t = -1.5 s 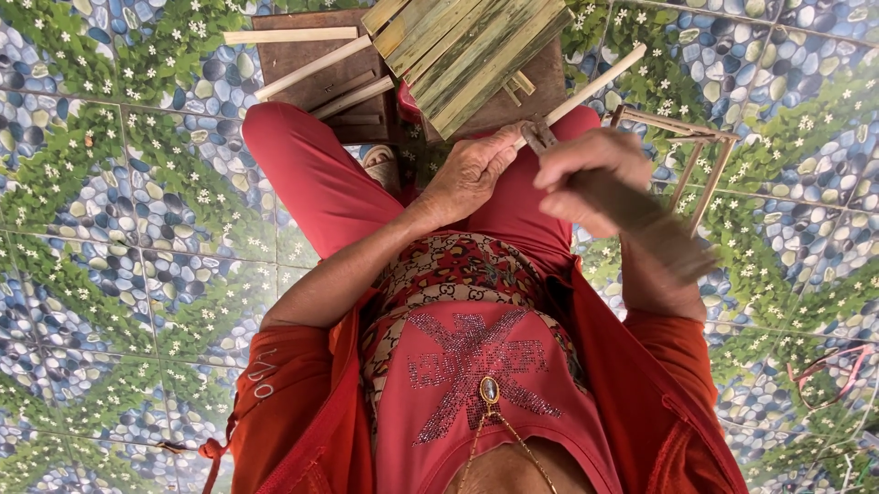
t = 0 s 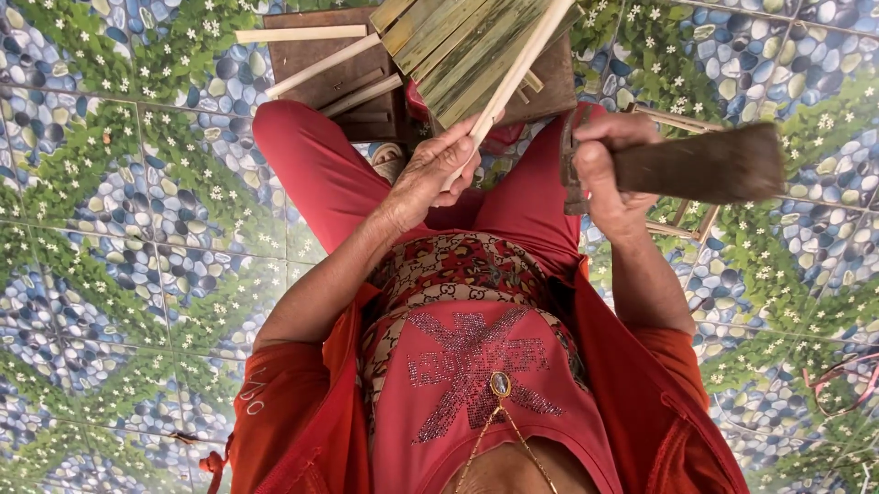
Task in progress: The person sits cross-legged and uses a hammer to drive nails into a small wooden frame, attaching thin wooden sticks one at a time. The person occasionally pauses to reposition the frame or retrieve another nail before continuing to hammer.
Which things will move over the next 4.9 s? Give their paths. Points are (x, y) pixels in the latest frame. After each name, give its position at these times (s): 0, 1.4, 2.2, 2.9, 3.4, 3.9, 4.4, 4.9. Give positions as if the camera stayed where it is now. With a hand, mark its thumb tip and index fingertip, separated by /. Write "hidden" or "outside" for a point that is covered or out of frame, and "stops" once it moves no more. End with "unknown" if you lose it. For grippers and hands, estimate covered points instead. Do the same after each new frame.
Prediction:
claw hammer with dark handle: (646, 165) (662, 225) (655, 192) (651, 195) (657, 153) (665, 143) (694, 155) (599, 177)
thin flat bamboo strip: (511, 82) (532, 78) (556, 85) (554, 89) (541, 85) (539, 82) (526, 77) (570, 81)
left hand: (468, 140)/(485, 120) (496, 154)/(513, 133) (494, 164)/(511, 175) (491, 162)/(499, 155) (484, 161)/(492, 144) (483, 157)/(498, 157) (486, 154)/(506, 151) (497, 161)/(521, 145)
right hand: (590, 140)/(585, 128) (583, 213)/(576, 194) (631, 177)/(606, 164) (608, 183)/(588, 171) (705, 128)/(656, 129) (718, 116)/(671, 120) (682, 144)/(683, 141) (527, 145)/(536, 136)

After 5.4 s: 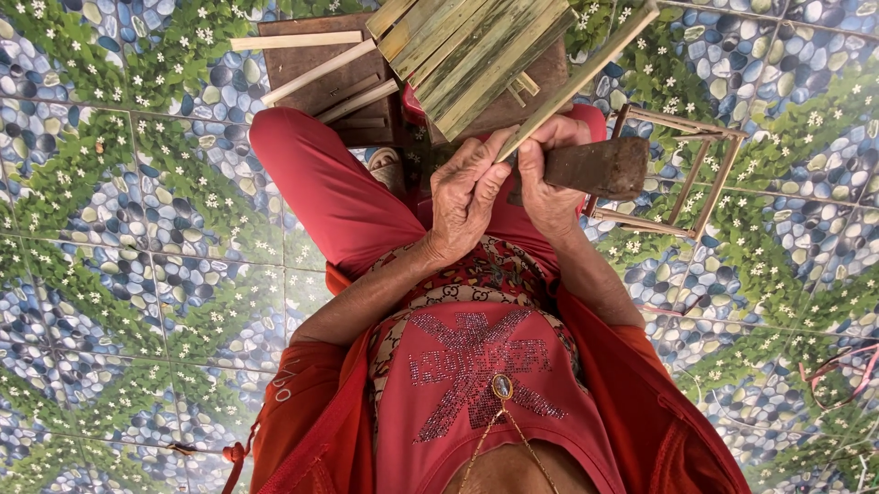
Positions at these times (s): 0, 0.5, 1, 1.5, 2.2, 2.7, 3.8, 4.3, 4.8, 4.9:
claw hammer with dark handle: (577, 167) (617, 164) (678, 170) (668, 150) (659, 138) (661, 161) (635, 173) (613, 163) (632, 154) (637, 154)
thin flat bamboo strip: (574, 85) (535, 78) (551, 86) (544, 105) (487, 150) (529, 124) (539, 131) (535, 133) (534, 127) (535, 125)
left hand: (501, 164)/(508, 139) (492, 154)/(503, 122) (499, 154)/(509, 115) (501, 164)/(512, 130) (497, 156)/(502, 123) (511, 179)/(528, 122) (515, 183)/(518, 153) (508, 182)/(503, 157) (506, 176)/(508, 142) (504, 172)/(510, 140)
right hand: (527, 134)/(539, 130) (564, 136)/(580, 112) (734, 142)/(720, 125) (723, 113)/(710, 91) (695, 106)/(661, 95) (657, 162)/(634, 138) (552, 197)/(535, 171) (535, 189)/(526, 168) (567, 179)/(546, 159) (572, 179)/(549, 156)

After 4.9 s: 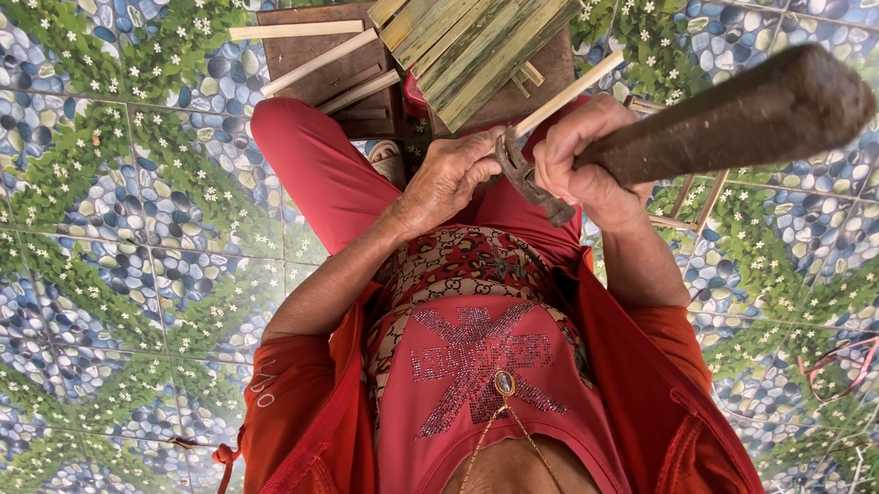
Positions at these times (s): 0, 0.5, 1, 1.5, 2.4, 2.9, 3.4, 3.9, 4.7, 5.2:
claw hammer with dark handle: (639, 148) (637, 158) (639, 123) (611, 163) (595, 112) (683, 154) (592, 134) (585, 132) (643, 95) (614, 51)
thin flat bamboo strip: (536, 119) (540, 124) (528, 137) (528, 122) (509, 139) (527, 97) (557, 76) (561, 76) (536, 66) (531, 60)
left hand: (504, 167)/(510, 134) (507, 163)/(515, 138) (492, 176)/(494, 155) (499, 169)/(496, 138) (491, 174)/(488, 158) (492, 154)/(493, 119) (503, 155)/(502, 109) (511, 156)/(510, 118) (469, 132)/(471, 106) (476, 123)/(479, 102)
right hand: (573, 173)/(549, 151) (562, 187)/(546, 161) (591, 162)/(562, 137) (542, 192)/(535, 162) (552, 143)/(531, 118) (622, 166)/(607, 142) (532, 136)/(529, 125) (527, 128)/(527, 128) (621, 46)/(647, 18) (580, 19)/(591, 3)

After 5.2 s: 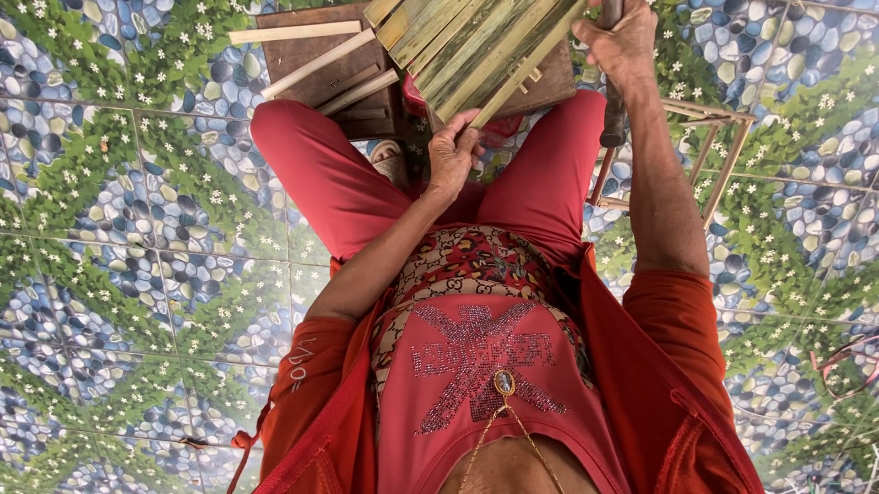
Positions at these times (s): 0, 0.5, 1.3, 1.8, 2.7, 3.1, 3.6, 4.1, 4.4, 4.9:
thin flat bamboo strip: (529, 66) (527, 75) (518, 79) (512, 86) (514, 80) (514, 76) (514, 75) stops
left hand: (475, 130)/(478, 109) (481, 127)/(487, 110) (471, 129)/(473, 113) (452, 139)/(451, 137) (451, 136)/(450, 136) (454, 139)/(452, 135) (457, 128)/(457, 134) (458, 128)/(461, 134) (459, 127)/(461, 135) (463, 119)/(473, 126)
right hand: (578, 23)/(588, 7) (572, 20)/(587, 18) (567, 26)/(577, 22) (569, 30)/(579, 23) (570, 26)/(580, 15) (569, 23)/(583, 14) (567, 21)/(585, 11) (569, 22)/(585, 14) (566, 21)/(584, 11) (565, 23)/(581, 3)

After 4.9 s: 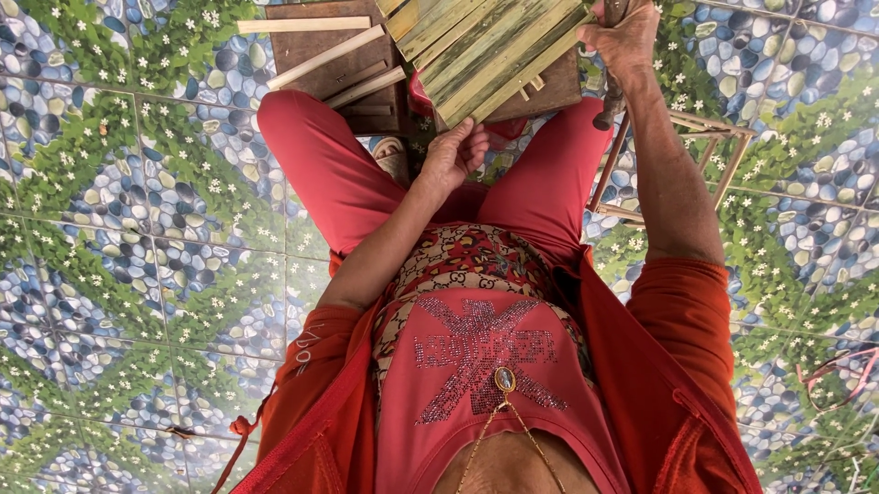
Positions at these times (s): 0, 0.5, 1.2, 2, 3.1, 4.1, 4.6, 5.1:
claw hammer with dark handle: (614, 55) (612, 55) (615, 57) (613, 57) (693, 140) (599, 169) (558, 121) (558, 114)
thin flat bamboo strip: (530, 73) (523, 80) (532, 76) (530, 77) (546, 66) stops
left hand: (473, 119)/(482, 127) (470, 126)/(470, 145) (475, 109)/(499, 93) (492, 115)/(498, 92) (495, 114)/(501, 90) (494, 112)/(500, 89) (499, 103)/(501, 88) (492, 106)/(500, 88)
right hand: (579, 28)/(597, 9) (580, 36)/(591, 31) (584, 37)/(595, 28) (585, 34)/(594, 26) (665, 134)/(675, 125) (570, 204)/(576, 203) (550, 154)/(566, 155) (555, 143)/(577, 148)

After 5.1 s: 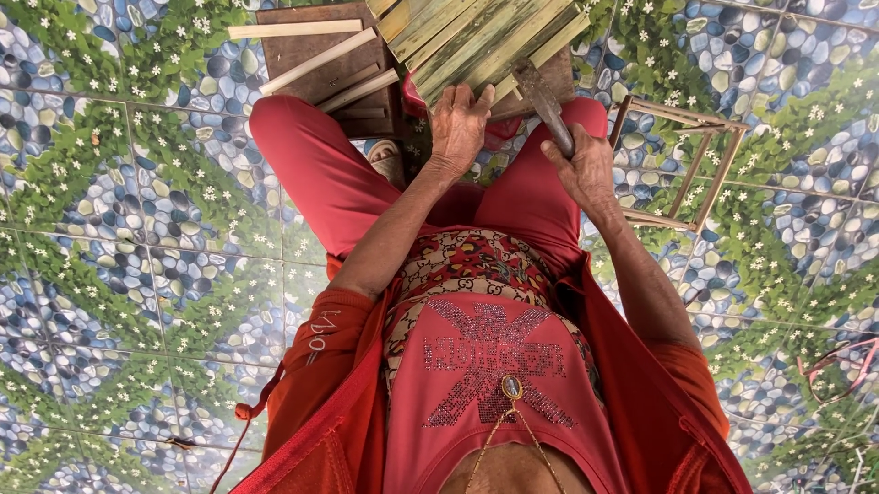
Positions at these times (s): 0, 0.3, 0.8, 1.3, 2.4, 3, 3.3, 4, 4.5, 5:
thin flat bamboo strip: (536, 60) (534, 60) (534, 62) (533, 58) (534, 58) (535, 57) (533, 56) (514, 71) (521, 62) (523, 62)
right hand: (544, 142)/(566, 146) (546, 142)/(566, 141) (544, 142)/(567, 145) (539, 146)/(563, 153) (536, 143)/(561, 148) (534, 140)/(560, 147) (533, 141)/(561, 151) (536, 143)/(552, 147) (518, 145)/(544, 153) (524, 150)/(544, 154)

